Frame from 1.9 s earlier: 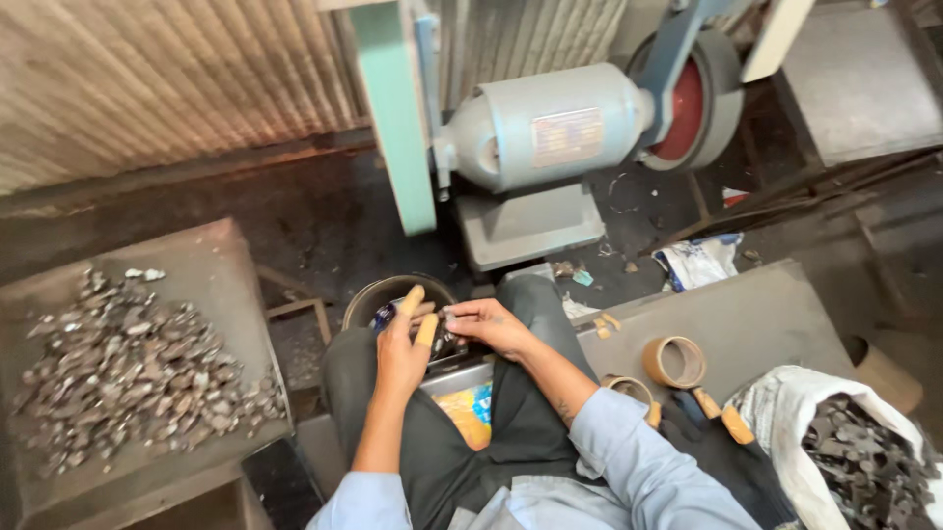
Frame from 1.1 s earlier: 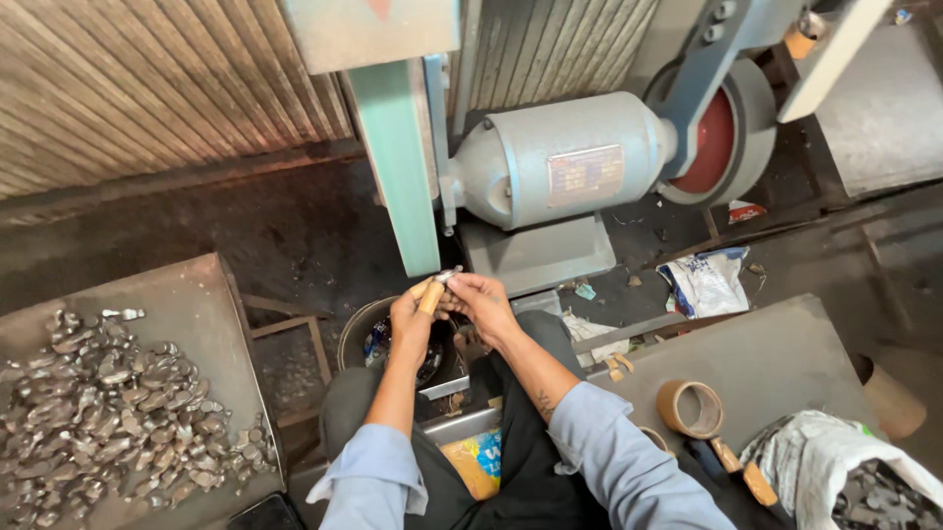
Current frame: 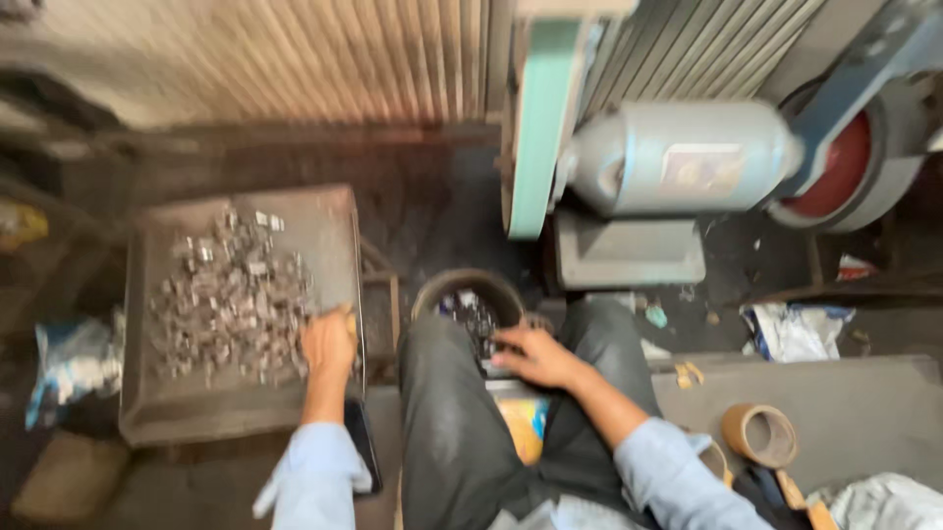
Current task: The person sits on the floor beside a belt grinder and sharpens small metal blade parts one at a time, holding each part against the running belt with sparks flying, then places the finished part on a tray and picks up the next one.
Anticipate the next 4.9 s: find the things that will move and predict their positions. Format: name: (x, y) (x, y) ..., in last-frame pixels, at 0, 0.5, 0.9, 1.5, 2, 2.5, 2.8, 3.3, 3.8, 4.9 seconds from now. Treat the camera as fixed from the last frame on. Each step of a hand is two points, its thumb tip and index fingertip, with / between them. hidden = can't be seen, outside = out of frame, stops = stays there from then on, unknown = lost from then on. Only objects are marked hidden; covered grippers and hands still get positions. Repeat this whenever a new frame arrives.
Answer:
small metal blade part: hidden hidden (533, 312) (535, 256) (544, 263) hidden hidden hidden hidden hidden
small metal blade part: hidden hidden hidden hidden hidden hidden (498, 311) (539, 282) (537, 256) hidden
left hand: (352, 318)/(351, 304) (510, 331)/(508, 315) (525, 328)/(520, 311) (526, 263)/(533, 261) (506, 276)/(501, 259) (353, 316)/(346, 305) (481, 303)/(478, 284) (527, 291)/(536, 284) (529, 266)/(536, 262) (463, 324)/(466, 305)
right hand: (497, 362)/(492, 339) (511, 342)/(513, 320) (546, 312)/(535, 310) (538, 251)/(530, 250) (546, 282)/(547, 272) (494, 378)/(490, 350) (511, 317)/(499, 307) (543, 286)/(534, 284) (538, 255)/(530, 255) (497, 344)/(485, 317)

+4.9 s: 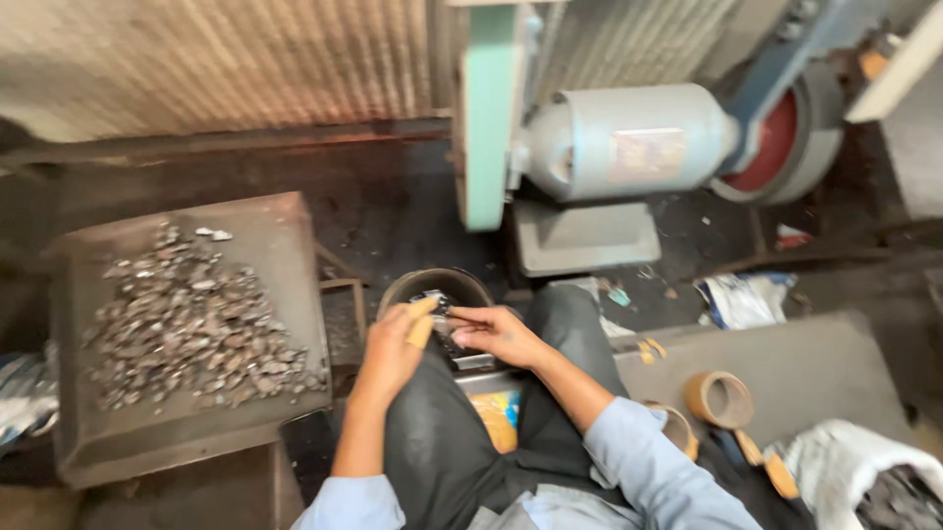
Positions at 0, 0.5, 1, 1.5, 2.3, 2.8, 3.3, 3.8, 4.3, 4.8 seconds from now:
small metal blade part: (438, 315) (500, 301) (493, 255) (496, 247) hidden hidden hidden hidden hidden hidden
small metal blade part: hidden hidden hidden hidden hidden (496, 305) (496, 261) (495, 246) hidden hidden
left hand: (426, 323)/(427, 303) (496, 318)/(492, 300) (483, 268)/(488, 260) (489, 254)/(491, 251) (309, 326)/(302, 304) (477, 318)/(467, 298) (483, 276)/(488, 266) (487, 257)/(494, 256) (329, 319)/(320, 313) (432, 317)/(424, 298)
right hand: (462, 339)/(449, 313) (508, 302)/(495, 299) (500, 256)/(490, 254) (497, 245)/(488, 244) (464, 377)/(454, 348) (498, 312)/(491, 305) (499, 265)/(489, 264) (497, 244)/(487, 249) (492, 330)/(490, 314) (468, 321)/(452, 330)

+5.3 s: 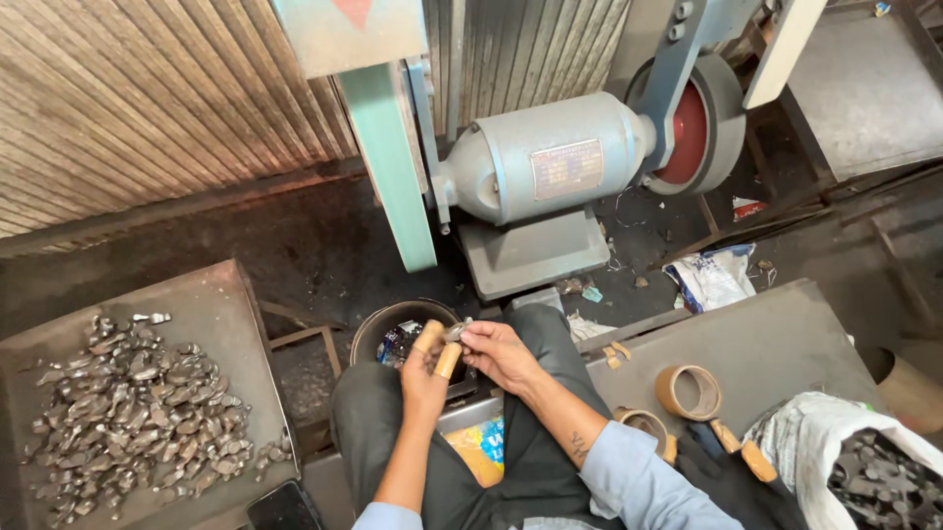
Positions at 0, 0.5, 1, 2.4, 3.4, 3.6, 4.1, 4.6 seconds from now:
small metal blade part: (457, 330) (454, 292) (450, 275) hidden hidden hidden hidden hidden
small metal blade part: hidden hidden hidden (433, 362) (448, 273) (449, 275) hidden hidden
left hand: (454, 348)/(442, 325) (446, 306)/(448, 292) (445, 286)/(450, 280) (444, 368)/(415, 326) (442, 285)/(448, 279) (445, 286)/(450, 278) (291, 410)/(287, 420) (308, 404)/(291, 390)
right hand: (466, 334)/(461, 335) (457, 299)/(450, 301) (448, 274)/(443, 281) (449, 377)/(440, 355) (450, 275)/(444, 279) (452, 275)/(446, 280) (463, 355)/(460, 336) (437, 395)/(426, 371)

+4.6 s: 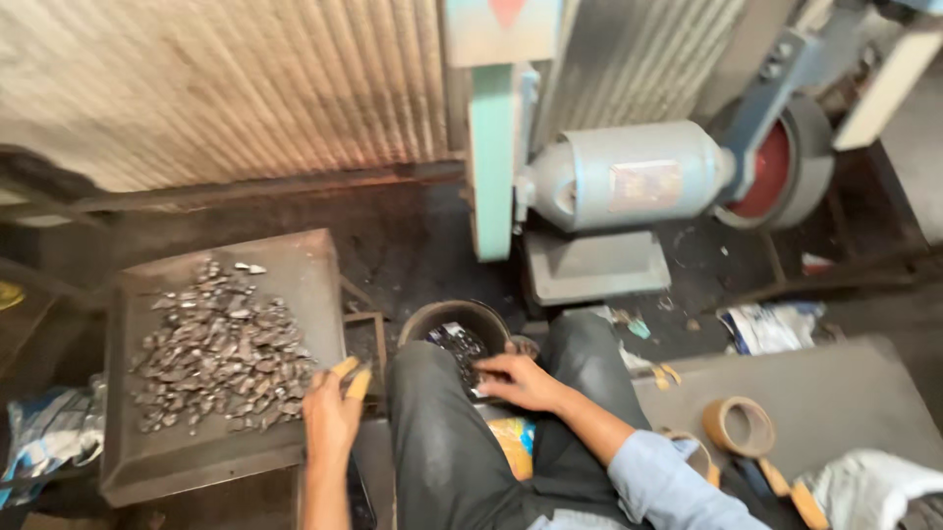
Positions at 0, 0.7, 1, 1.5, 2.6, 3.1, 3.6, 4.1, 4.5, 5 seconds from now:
small metal blade part: hidden (342, 385) (342, 385) (342, 385) (519, 322) (510, 274) (511, 275) hidden hidden hidden
small metal blade part: hidden hidden hidden hidden hidden hidden hidden hidden (482, 352) (512, 320)
left hand: (365, 374)/(352, 360) (501, 303)/(506, 299) (502, 290)/(509, 287) (450, 309)/(440, 296) (502, 336)/(510, 331) (499, 293)/(506, 286) (510, 292)/(509, 281) (310, 373)/(306, 354) (476, 344)/(475, 325) (502, 336)/(503, 322)
right hand: (483, 390)/(475, 366) (514, 291)/(505, 297) (511, 271)/(503, 278) (513, 318)/(510, 308) (522, 328)/(511, 329) (511, 277)/(505, 283) (524, 292)/(517, 299) (478, 395)/(472, 369) (487, 365)/(474, 349) (520, 325)/(511, 321)

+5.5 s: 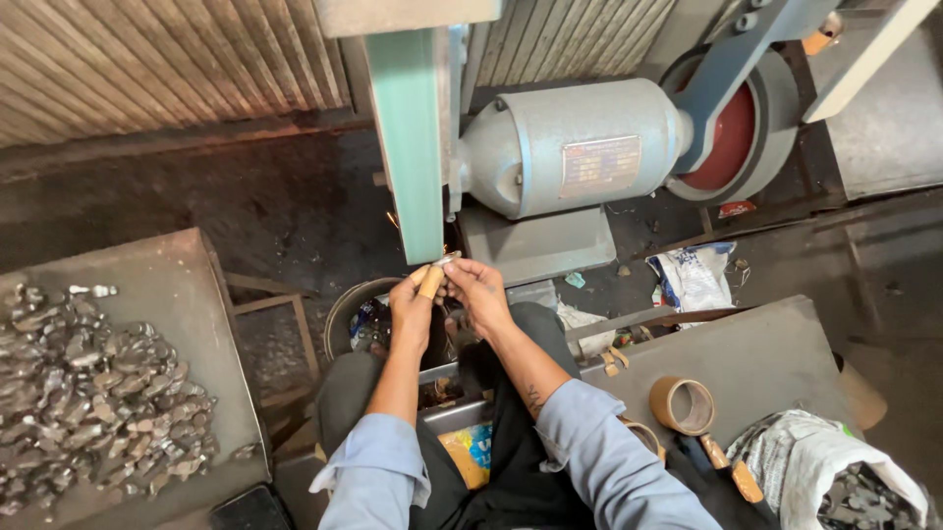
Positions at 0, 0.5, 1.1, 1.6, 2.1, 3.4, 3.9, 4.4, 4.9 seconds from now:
small metal blade part: (446, 259) (441, 296) hidden hidden hidden hidden hidden hidden hidden
small metal blade part: (245, 450) (245, 450) (401, 359) (457, 319) (443, 260) hidden hidden hidden hidden
small metal blade part: hidden hidden hidden hidden hidden (445, 330) (447, 276) (445, 263) hidden
left hand: (438, 272)/(444, 265) (354, 336)/(339, 311) (398, 361)/(385, 354) (438, 329)/(439, 314) (434, 268)/(442, 264) (426, 340)/(432, 328) (435, 292)/(439, 276) (441, 271)/(445, 263) (175, 386)/(137, 375)
right hand: (446, 259)/(439, 258) (453, 316)/(456, 306) (417, 362)/(411, 344) (459, 322)/(446, 326) (443, 259)/(432, 264) (449, 345)/(440, 332) (453, 284)/(441, 281) (452, 263)/(445, 262) (443, 347)/(439, 330)

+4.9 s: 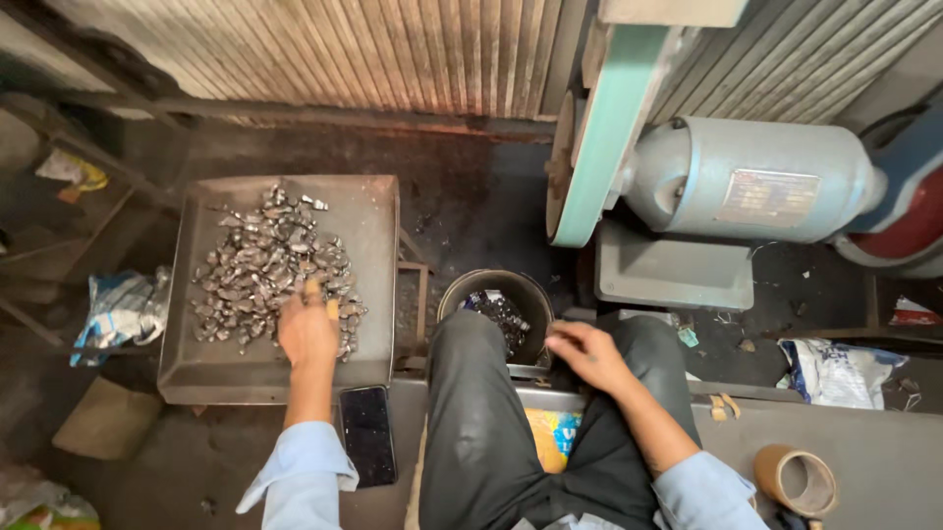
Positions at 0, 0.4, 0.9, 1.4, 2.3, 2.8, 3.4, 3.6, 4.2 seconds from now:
small metal blade part: hidden hidden (556, 330) (570, 286) (578, 264) hidden hidden hidden hidden
small metal blade part: hidden hidden hidden hidden hidden hidden (532, 321) (563, 327) (570, 263)
left hand: (336, 300)/(315, 282) (343, 287)/(310, 263) (545, 332)/(549, 320) (556, 303)/(560, 289) (571, 271)/(578, 270) (350, 280)/(328, 263) (527, 325)/(519, 300) (553, 336)/(549, 311) (559, 278)/(569, 270)
right hand: (551, 342)/(550, 327) (528, 379)/(528, 356) (558, 336)/(550, 330) (580, 298)/(565, 295) (582, 262)/(572, 260) (547, 359)/(548, 335) (546, 336)/(536, 325) (570, 331)/(560, 335) (579, 261)/(570, 260)

